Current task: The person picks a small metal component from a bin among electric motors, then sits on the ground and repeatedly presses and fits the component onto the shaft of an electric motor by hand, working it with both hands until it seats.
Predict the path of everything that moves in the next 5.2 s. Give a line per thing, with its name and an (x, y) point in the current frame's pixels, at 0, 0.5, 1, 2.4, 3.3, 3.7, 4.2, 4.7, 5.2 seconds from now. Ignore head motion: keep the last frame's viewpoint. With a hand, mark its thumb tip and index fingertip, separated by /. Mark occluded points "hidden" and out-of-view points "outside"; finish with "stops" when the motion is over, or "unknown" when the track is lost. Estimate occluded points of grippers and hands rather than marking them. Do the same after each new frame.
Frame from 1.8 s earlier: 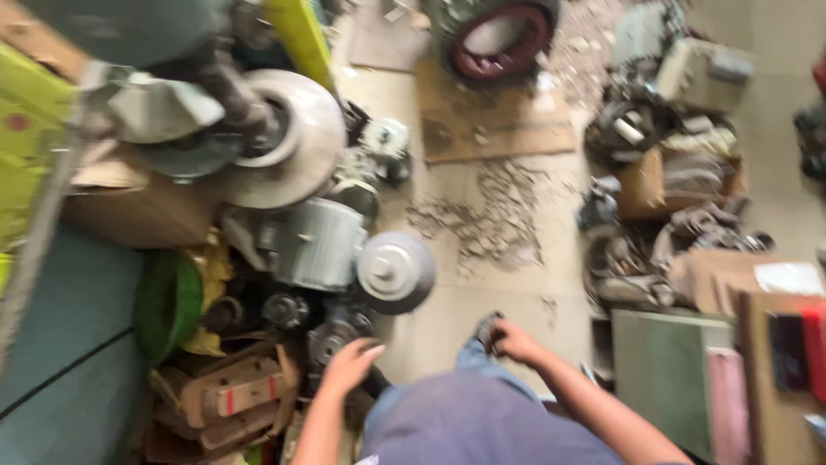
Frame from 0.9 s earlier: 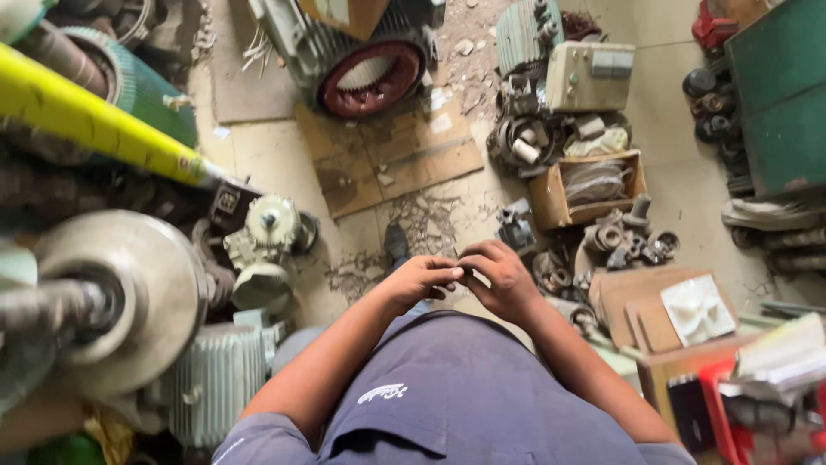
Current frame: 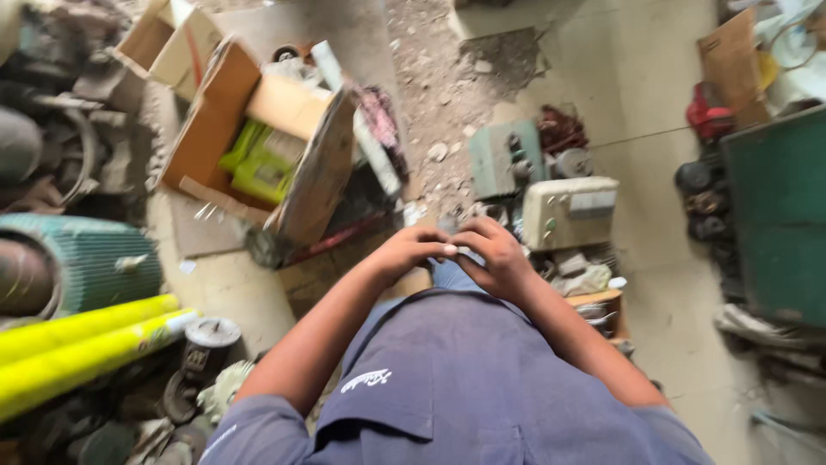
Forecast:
small metal hex nut: (459, 259) (483, 51) outside outside hidden hidden outside outside outside
left hand: (449, 251)/(452, 249) (477, 62)/(481, 70) outside outside outside outside outside outside outside
right hand: (456, 258)/(452, 244) (487, 54)/(486, 27) outside outside outside outside outside outside outside

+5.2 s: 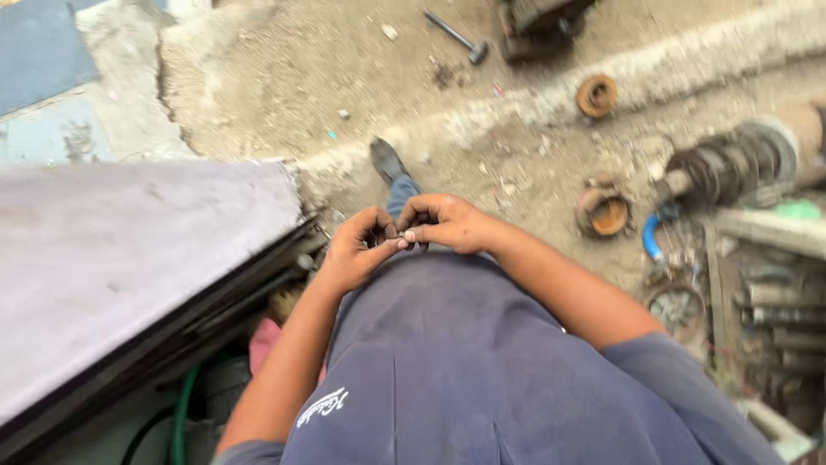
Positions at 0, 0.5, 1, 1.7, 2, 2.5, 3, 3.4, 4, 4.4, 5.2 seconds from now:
small metal hex nut: (401, 235) (335, 83) outside outside outside outside outside outside outside outside hidden
left hand: (404, 245)/(389, 237) (328, 85)/(316, 75) outside outside outside outside outside outside outside outside outside
right hand: (407, 238)/(400, 232) (347, 86)/(339, 86) outside outside outside outside outside outside outside outside outside

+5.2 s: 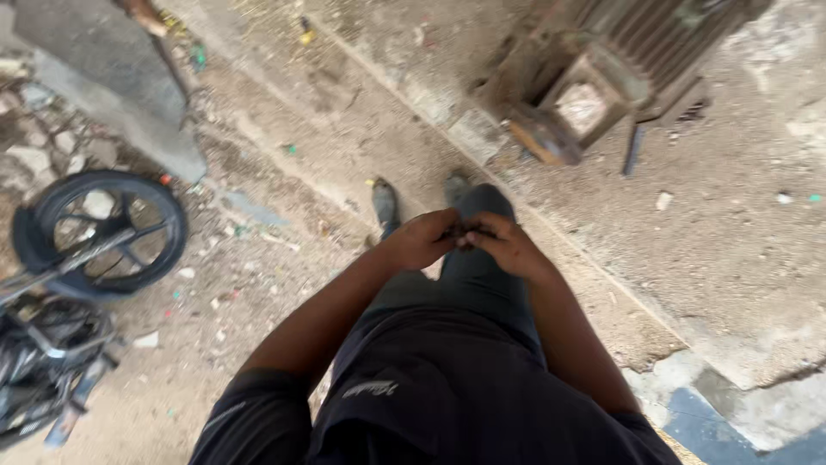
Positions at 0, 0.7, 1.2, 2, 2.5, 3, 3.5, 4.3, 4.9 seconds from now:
small metal hex nut: hidden hidden (506, 216) (503, 190) (505, 187) (502, 185) (500, 183) (501, 180) (504, 176)
left hand: (463, 244)/(451, 234) (459, 244)/(462, 235) (489, 181)/(485, 179) (490, 187)/(495, 191) (494, 181)/(496, 184) (491, 178)/(494, 181) (490, 176)/(491, 182) (491, 173)/(492, 182) (496, 169)/(494, 181)
right hand: (469, 234)/(462, 232) (463, 240)/(457, 237) (508, 221)/(508, 217) (508, 192)/(514, 194) (510, 186)/(515, 190) (506, 186)/(513, 187) (505, 185)/(512, 186) (509, 180)/(515, 173) (509, 179)/(512, 175)

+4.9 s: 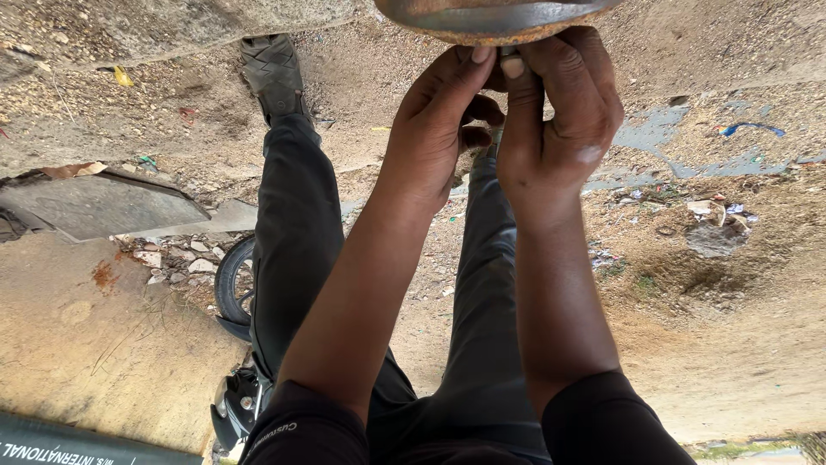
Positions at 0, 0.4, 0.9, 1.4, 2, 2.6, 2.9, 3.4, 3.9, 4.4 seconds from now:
small metal hex nut: (507, 52) (490, 56) (485, 62) (488, 57) (488, 57) (501, 97) (499, 104) (499, 102) stops
left hand: (475, 55)/(502, 62) (469, 63)/(442, 72) (478, 79)/(470, 60) (485, 76)/(484, 52) (483, 81)/(478, 54) (478, 103)/(489, 102) (480, 110)/(496, 104) (481, 102)/(505, 114) (482, 100)/(509, 101) (488, 104)/(496, 115)
right hand: (521, 58)/(521, 45) (491, 62)/(504, 51) (493, 67)/(506, 61) (508, 56)/(514, 35) (503, 65)/(513, 53) (497, 117)/(520, 81) (490, 128)/(512, 91) (494, 125)/(517, 86) (490, 123)/(522, 89) (502, 118)/(520, 87)

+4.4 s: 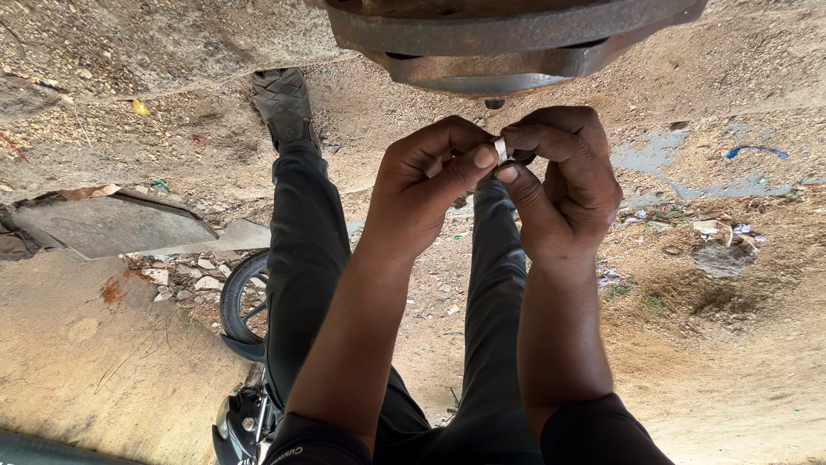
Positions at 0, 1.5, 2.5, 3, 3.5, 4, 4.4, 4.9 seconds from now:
small metal hex nut: (499, 151) (495, 161) (488, 158) (485, 153) (483, 157) (486, 139) (495, 143) (491, 148)
left hand: (485, 155)/(492, 163) (477, 154)/(493, 150) (478, 170)/(485, 151) (463, 156)/(472, 154) (462, 149)/(474, 150) (465, 144)/(479, 132) (461, 147)/(476, 136) (468, 153)/(474, 139)
right hand: (497, 165)/(512, 141) (481, 183)/(502, 146) (477, 173)/(502, 159) (485, 173)/(504, 158) (480, 170)/(499, 142) (500, 148)/(505, 134) (499, 148)/(506, 132) (494, 154)/(498, 136)

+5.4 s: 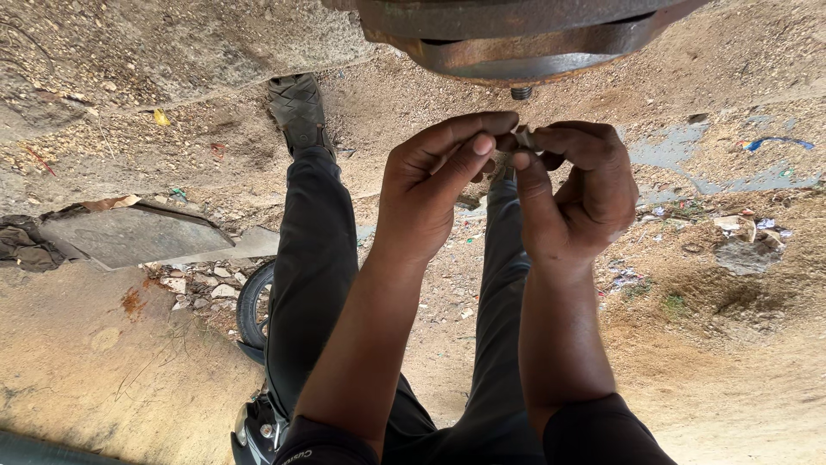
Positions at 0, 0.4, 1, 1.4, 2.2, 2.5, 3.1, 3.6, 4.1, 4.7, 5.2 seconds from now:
small metal hex nut: (524, 137) (532, 99) (520, 96) (523, 101) (530, 88) (533, 77) (544, 75) (542, 80) (534, 85) (543, 95) (533, 103)
left hand: (485, 143)/(502, 121) (466, 130)/(484, 98) (471, 131)/(490, 104) (476, 134)/(491, 104) (481, 118)/(503, 79) (500, 129)/(515, 79) (520, 140)/(527, 83) (521, 147)/(523, 90) (529, 160)/(517, 92) (527, 167)/(516, 102) (484, 131)/(507, 93)
right hand: (522, 147)/(545, 138) (535, 103)/(552, 92) (527, 90)/(541, 79) (532, 94)/(546, 82) (538, 80)/(548, 82) (539, 71)/(547, 75) (555, 64)/(561, 79) (562, 67)/(561, 79) (556, 80)/(557, 89) (545, 100)/(556, 102) (545, 98)/(560, 87)

